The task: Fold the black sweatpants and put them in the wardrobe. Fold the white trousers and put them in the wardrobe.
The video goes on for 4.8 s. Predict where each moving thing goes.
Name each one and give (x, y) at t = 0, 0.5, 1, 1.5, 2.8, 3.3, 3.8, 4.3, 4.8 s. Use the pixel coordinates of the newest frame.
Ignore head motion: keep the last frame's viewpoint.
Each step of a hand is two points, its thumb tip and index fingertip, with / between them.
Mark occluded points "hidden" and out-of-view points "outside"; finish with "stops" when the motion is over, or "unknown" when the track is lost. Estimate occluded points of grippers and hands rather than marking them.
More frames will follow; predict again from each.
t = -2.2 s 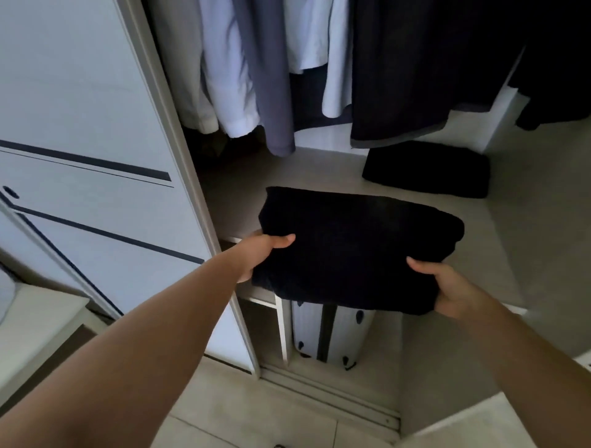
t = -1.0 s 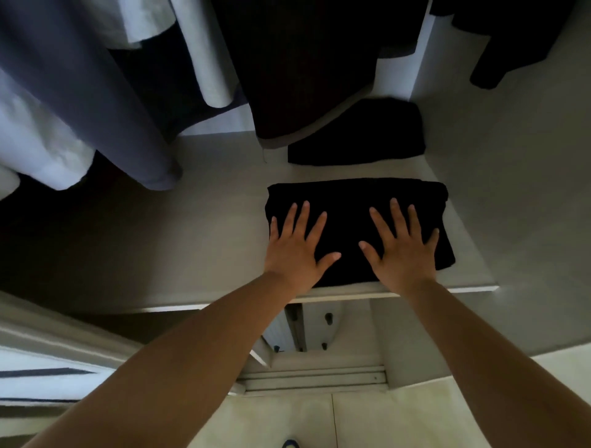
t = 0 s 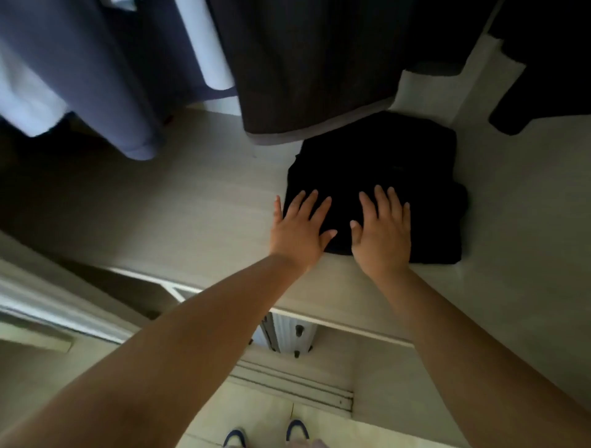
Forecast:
left hand: (333, 226)/(327, 192) (111, 347)/(106, 311) outside outside outside outside outside outside outside
right hand: (355, 219)/(365, 189) (147, 330)/(132, 308) outside outside outside outside outside outside outside

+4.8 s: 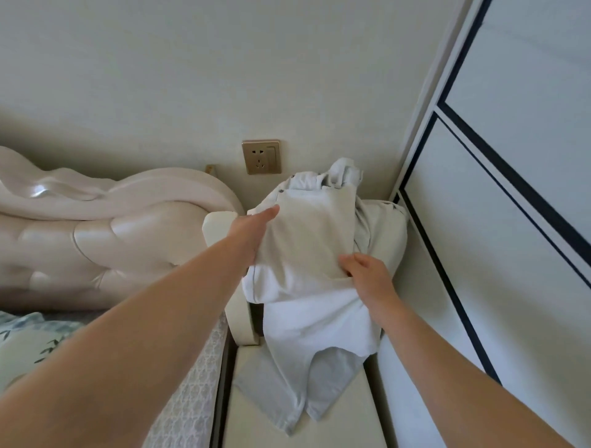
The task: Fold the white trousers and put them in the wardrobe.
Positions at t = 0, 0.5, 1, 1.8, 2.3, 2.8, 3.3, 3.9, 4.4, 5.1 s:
white trousers: (314, 282) (321, 294) (310, 298) (318, 317) (316, 315) (309, 310) (332, 306) (343, 325) (328, 380) outside
left hand: (281, 205)/(268, 220) (301, 215)/(288, 221) (290, 239)/(281, 236) (303, 245)/(298, 238) (294, 246)/(298, 241) (290, 232)/(294, 236) (346, 181)/(351, 173) (361, 178)/(365, 178) (269, 260)/(274, 264) outside
right hand: (339, 258)/(349, 274) (330, 302)/(352, 314) (359, 221)/(358, 231) (340, 282)/(346, 279) (357, 223)/(386, 218) (348, 215)/(351, 214) (404, 201)/(402, 196) (420, 211)/(408, 217) (448, 408)/(374, 311) outside

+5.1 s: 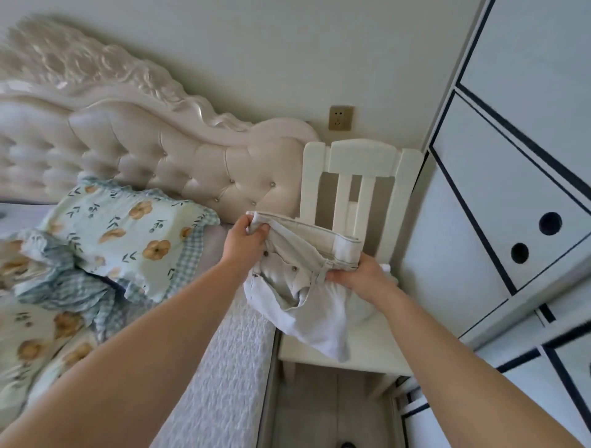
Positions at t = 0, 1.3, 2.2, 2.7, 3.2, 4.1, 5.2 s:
white trousers: (309, 296) (310, 332) (323, 319) (326, 334) (329, 341) (314, 316) (307, 309)
left hand: (265, 223)/(267, 224) (242, 184)/(239, 198) (271, 175)/(262, 187) (286, 232)/(270, 193) (283, 237)/(270, 242) (263, 179)/(268, 172) (250, 174)/(255, 167)
right hand: (321, 274)/(327, 256) (363, 225)/(378, 226) (383, 202)/(394, 199) (389, 224)/(393, 217) (386, 251)/(400, 232) (385, 244)/(391, 234) (390, 213)/(349, 202)

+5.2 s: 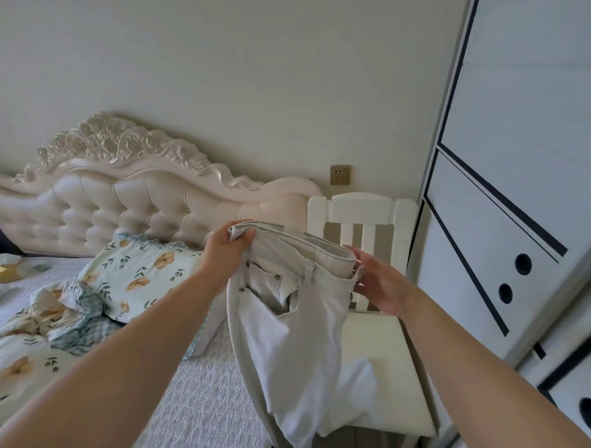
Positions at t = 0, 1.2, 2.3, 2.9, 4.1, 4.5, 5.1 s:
white trousers: (295, 342) (333, 359) (301, 319) (270, 310) (291, 292) (231, 277) (76, 331)
left hand: (251, 228)/(254, 223) (325, 260)/(308, 234) (292, 198)/(275, 192) (250, 174)/(234, 175) (230, 165)/(202, 164) (151, 112)/(121, 103) outside
right hand: (356, 257)/(332, 249) (325, 249)/(336, 245) (328, 301)/(324, 319) (307, 319)/(297, 347) (362, 243)/(369, 250) (306, 223)/(312, 231) (150, 261)/(160, 265)

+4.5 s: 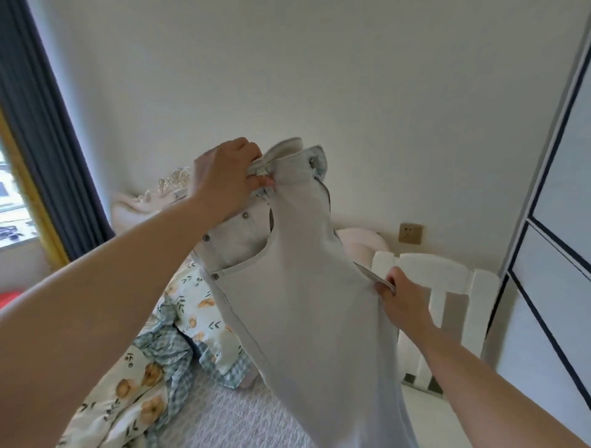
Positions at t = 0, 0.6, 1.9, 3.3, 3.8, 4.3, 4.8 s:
white trousers: (309, 319) (183, 338) (179, 376) (214, 413) (198, 397) (197, 421) (198, 426)
left hand: (277, 177)/(257, 169) (144, 183)/(134, 171) (131, 369)/(117, 361) (219, 428)/(222, 430) (183, 419)/(186, 423) outside outside
right hand: (380, 280)/(386, 289) (239, 289)/(247, 294) (200, 347)/(199, 342) (256, 428)/(257, 434) (244, 388)/(244, 401) (248, 431)/(255, 424) outside

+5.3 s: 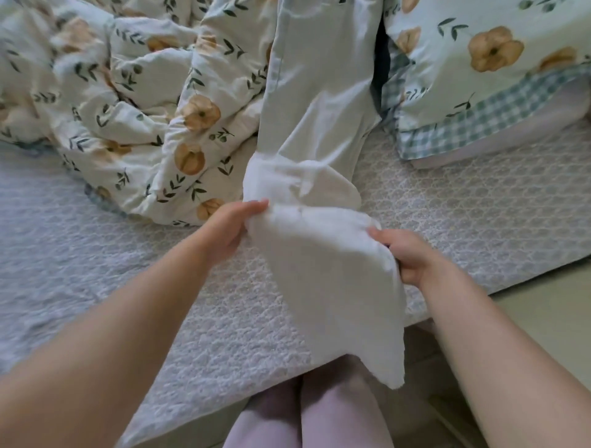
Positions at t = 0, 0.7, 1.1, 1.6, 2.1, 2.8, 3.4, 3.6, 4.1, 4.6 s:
white trousers: (314, 176) (322, 176) (322, 175) (322, 176) (317, 186) (318, 205) (316, 213) (318, 212) (318, 216) (319, 220)
left hand: (269, 202)/(274, 202) (315, 265)/(310, 260) (316, 265)/(310, 254) (318, 254)/(313, 248) (289, 301)/(293, 309) (297, 323)/(297, 326) (298, 321)/(290, 325) (295, 311)/(286, 284) (300, 337)/(295, 334) (290, 348)/(284, 356)
right hand: (366, 229)/(352, 238) (370, 270)/(374, 274) (365, 272)/(368, 276) (347, 268)/(353, 258) (364, 296)/(362, 294) (364, 301)/(366, 306) (359, 306)/(364, 303) (378, 301)/(372, 285) (371, 329)/(380, 324) (373, 331)/(377, 337)

